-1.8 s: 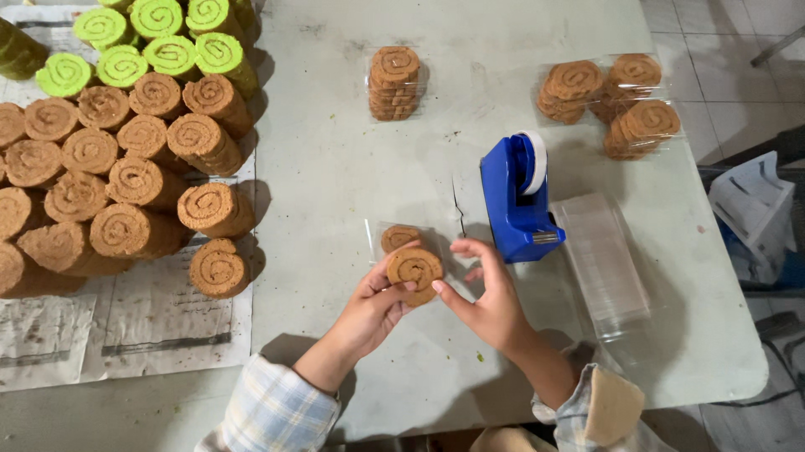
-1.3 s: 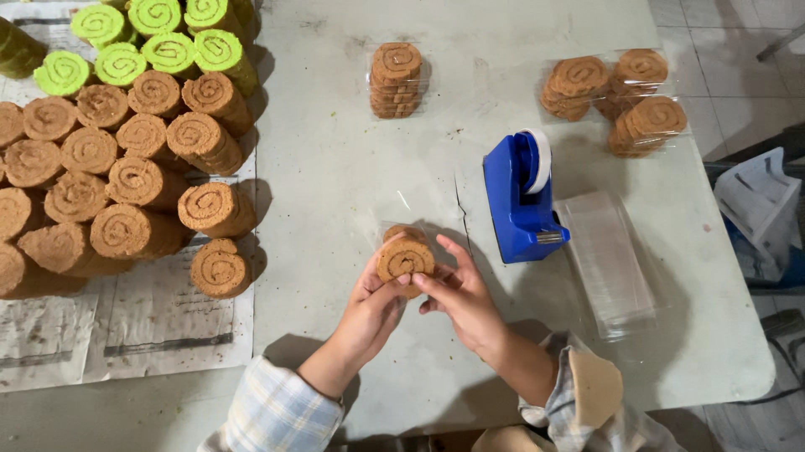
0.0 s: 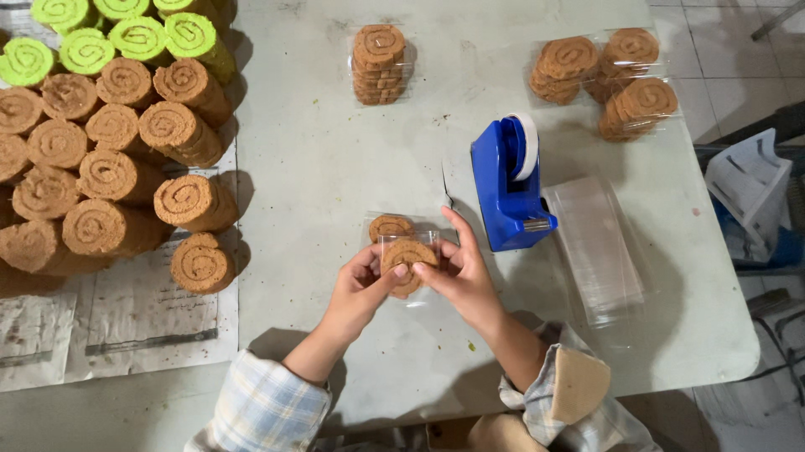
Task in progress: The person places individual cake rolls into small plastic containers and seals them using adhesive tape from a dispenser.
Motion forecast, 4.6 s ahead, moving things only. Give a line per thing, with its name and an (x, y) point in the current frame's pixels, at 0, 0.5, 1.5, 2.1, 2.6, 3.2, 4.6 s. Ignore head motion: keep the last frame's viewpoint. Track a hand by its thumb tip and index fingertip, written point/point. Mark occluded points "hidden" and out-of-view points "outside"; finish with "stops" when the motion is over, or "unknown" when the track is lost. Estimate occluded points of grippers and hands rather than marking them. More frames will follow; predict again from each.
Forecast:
right hand: (419, 269)/(446, 211) (415, 269)/(440, 211) (408, 283)/(424, 221) (414, 281)/(431, 217) (420, 266)/(431, 218) (451, 253)/(454, 238) (534, 238)/(538, 237)

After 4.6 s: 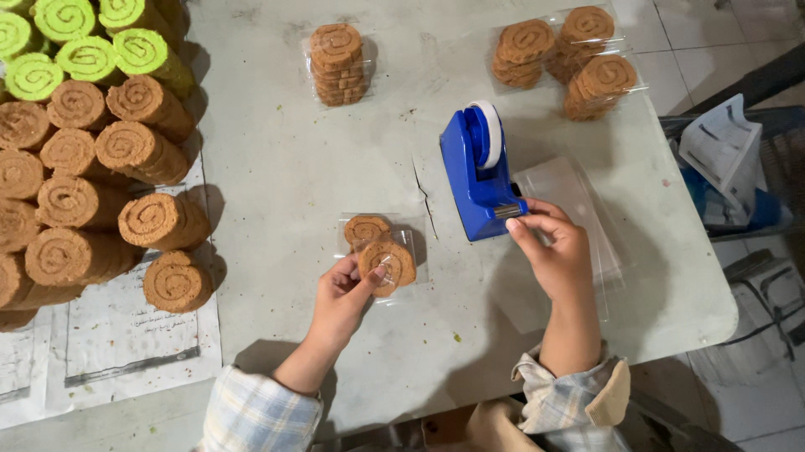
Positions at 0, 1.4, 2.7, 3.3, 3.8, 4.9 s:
brown spiral cake roll slice: (386, 266) (388, 265) (389, 263) (401, 270) (395, 276) (367, 232)
clear plastic wrapper: (387, 264) (389, 261) (390, 261) (402, 267) (395, 276) (367, 232)
left hand: (385, 269)/(381, 260) (386, 271)/(384, 257) (387, 270)/(385, 255) (394, 280)/(390, 263) (390, 294)/(382, 254) (333, 238)/(322, 210)
right hand: (507, 224)/(511, 223) (406, 280)/(402, 275) (395, 269)/(397, 262) (399, 271)/(432, 234) (410, 272)/(434, 213) (381, 241)/(399, 193)

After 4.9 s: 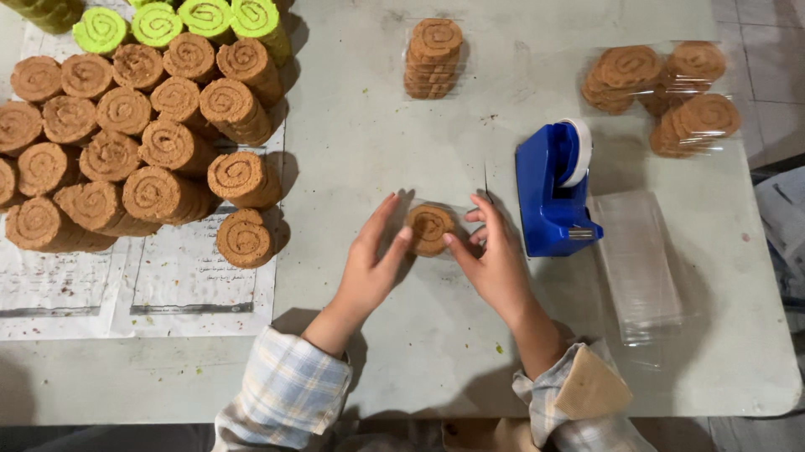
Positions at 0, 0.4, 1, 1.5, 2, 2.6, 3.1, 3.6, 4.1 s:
brown spiral cake roll slice: (429, 229) (433, 225) (433, 200) stops
clear plastic wrapper: (429, 229) (434, 225) (434, 203) stops
clear plastic wrapper: hidden hidden hidden (631, 262) (491, 311) (422, 292) (356, 275) hidden hidden
left hand: (409, 228)/(398, 199) (436, 259)/(446, 228) (434, 233)/(448, 203) (458, 251)/(461, 213) (463, 312)/(473, 302) (379, 271)/(417, 256) (341, 274)/(361, 241) (296, 268)/(309, 266) (281, 244)/(296, 237)
right hand: (448, 240)/(475, 197) (531, 272)/(534, 268) (585, 290)/(600, 270) (627, 287)/(626, 272) (523, 323)/(531, 303) (445, 283)/(449, 268) (388, 271)/(388, 245) (236, 282)/(242, 211) (264, 243)/(201, 225)

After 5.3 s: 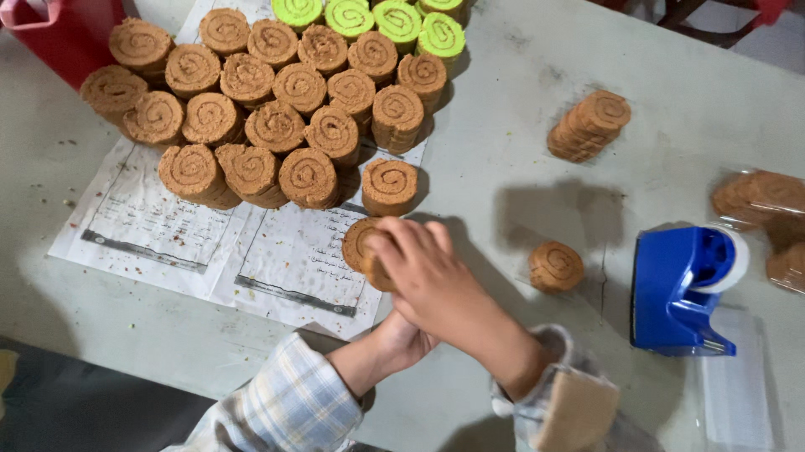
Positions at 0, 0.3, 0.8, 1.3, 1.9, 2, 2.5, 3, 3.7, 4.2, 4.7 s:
brown spiral cake roll slice: (381, 264) (480, 320) (557, 369) (584, 368) (575, 353) (575, 352) (577, 366) (574, 349) (564, 360) (563, 359) (557, 340)
clear plastic wrapper: hidden (466, 303) (541, 367) (579, 378) (569, 374) (571, 371) (566, 374) (580, 373) (572, 373) stops
left hand: (434, 284)/(457, 277) (459, 300)/(484, 293) (531, 319)/(573, 347) (568, 305)/(613, 345) (540, 304)/(582, 322) (541, 303)/(584, 323) (550, 316)/(593, 350) (531, 299)/(586, 332) (539, 306)/(585, 336) (539, 306)/(589, 340) (530, 290)/(585, 316)
right hand: (408, 288)/(371, 249) (471, 347)/(479, 292) (547, 402)/(569, 335) (576, 410)/(601, 338) (573, 402)/(600, 327) (564, 401)/(597, 323) (586, 399)/(576, 345) (548, 371)/(607, 336) (550, 383)/(594, 329) (550, 380)/(592, 329) (551, 430)/(577, 385)

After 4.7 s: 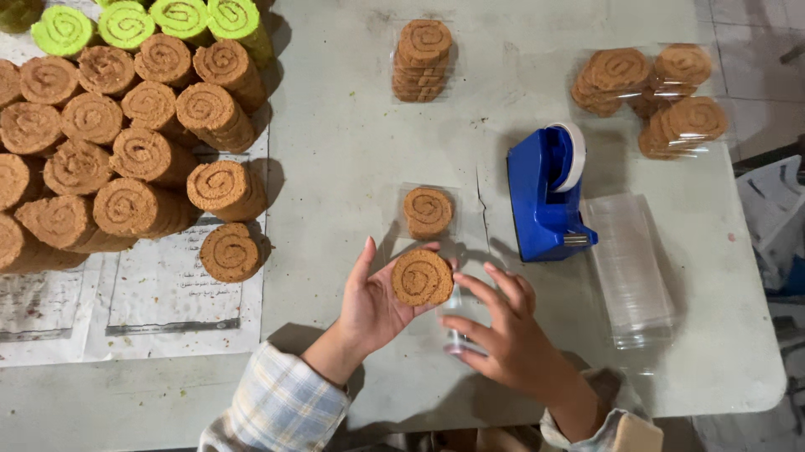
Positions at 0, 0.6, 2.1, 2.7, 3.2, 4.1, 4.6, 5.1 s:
brown spiral cake roll slice: (421, 277) (430, 281) (452, 286) (444, 289) (444, 291) (451, 296) (445, 289) (443, 289)
clear plastic wrapper: (440, 299) (432, 281) (452, 279) (441, 282) (442, 284) (448, 293) (443, 286) (442, 285)
left hand: (373, 240)/(440, 246) (440, 302)/(445, 247) (441, 287)/(447, 266) (436, 284)/(437, 272) (438, 285)/(437, 272) (453, 291)/(450, 282) stops
right hand: (441, 362)/(443, 314) (451, 290)/(468, 294) (459, 283)/(486, 228) (461, 285)/(479, 230) (466, 288)/(470, 240) (454, 299)/(463, 237) (463, 289)/(467, 243) (459, 290)/(464, 244)

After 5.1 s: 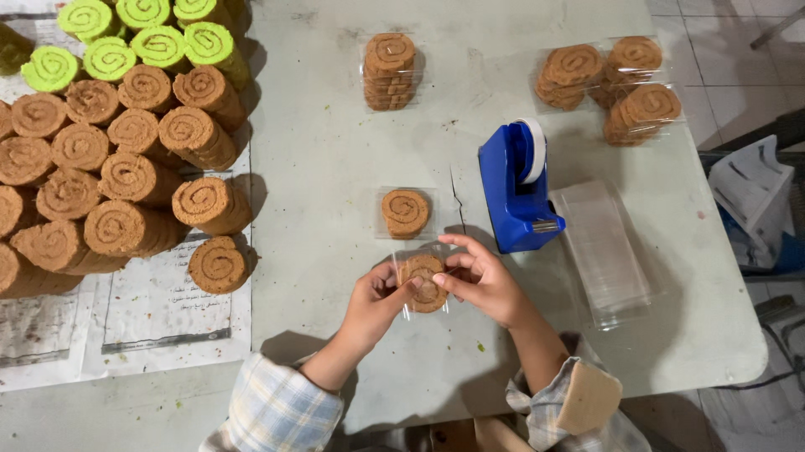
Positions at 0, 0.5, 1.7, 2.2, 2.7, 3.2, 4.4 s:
right hand: (439, 284)/(441, 239) (475, 279)/(472, 269) (557, 227)/(557, 226) (549, 245)/(552, 242) (551, 243)/(553, 245) (464, 285)/(466, 285) (435, 285)/(442, 282)

